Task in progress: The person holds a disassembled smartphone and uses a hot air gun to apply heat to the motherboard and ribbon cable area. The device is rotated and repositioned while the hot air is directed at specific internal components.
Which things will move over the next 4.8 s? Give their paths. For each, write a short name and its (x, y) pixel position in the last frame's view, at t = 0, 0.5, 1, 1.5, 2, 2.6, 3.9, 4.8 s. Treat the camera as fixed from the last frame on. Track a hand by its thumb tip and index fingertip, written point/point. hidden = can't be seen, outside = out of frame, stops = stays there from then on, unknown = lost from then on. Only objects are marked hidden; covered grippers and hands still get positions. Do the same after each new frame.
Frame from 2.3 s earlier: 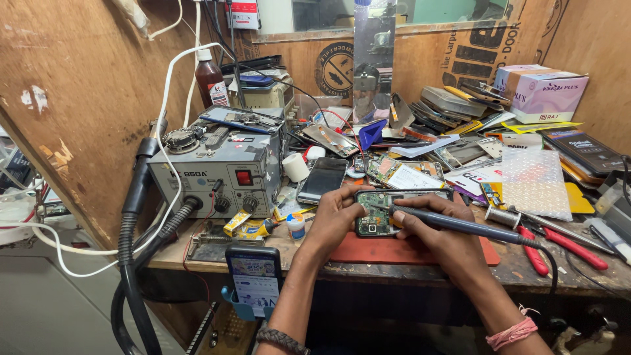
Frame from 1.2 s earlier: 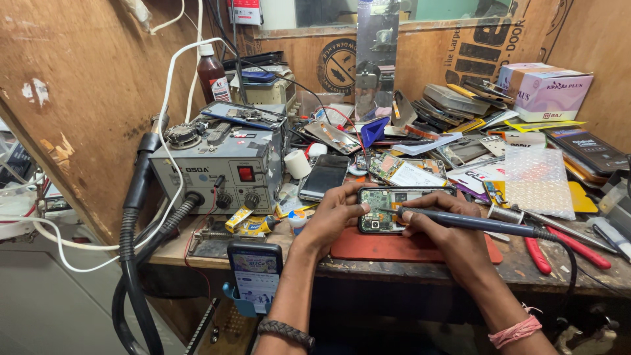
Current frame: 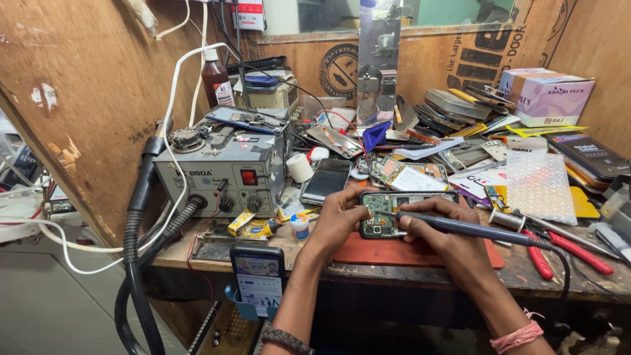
blue-handled soldering iron: (456, 226) (456, 227) (466, 227) (460, 226) (470, 224) (465, 224) (477, 219) (478, 220)
left hand: (368, 213)/(378, 192) (368, 213)/(377, 192) (366, 212)/(377, 192) (369, 218)/(378, 193) (371, 218)/(378, 193) (370, 219)/(378, 193) (376, 221)/(378, 193) (378, 225)/(378, 193)
right hand: (406, 222)/(405, 213) (407, 221)/(405, 214) (412, 220)/(410, 215) (409, 220)/(409, 214) (414, 219)/(415, 217) (414, 219)/(413, 219) (427, 211)/(423, 215) (425, 214)/(424, 219)

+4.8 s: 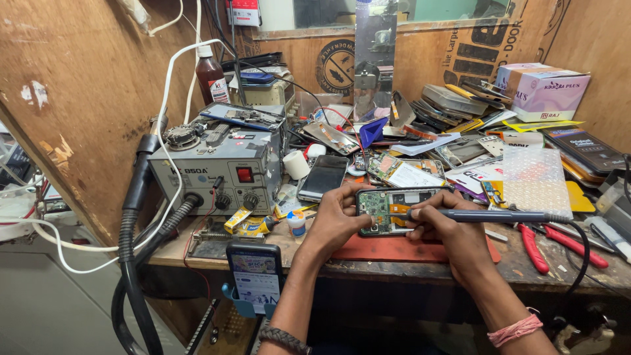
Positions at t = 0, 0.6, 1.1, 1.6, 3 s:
right hand: (421, 209)/(420, 214) (421, 210)/(421, 213) (420, 207)/(416, 205) (413, 208)/(410, 203) (415, 213)/(413, 208)

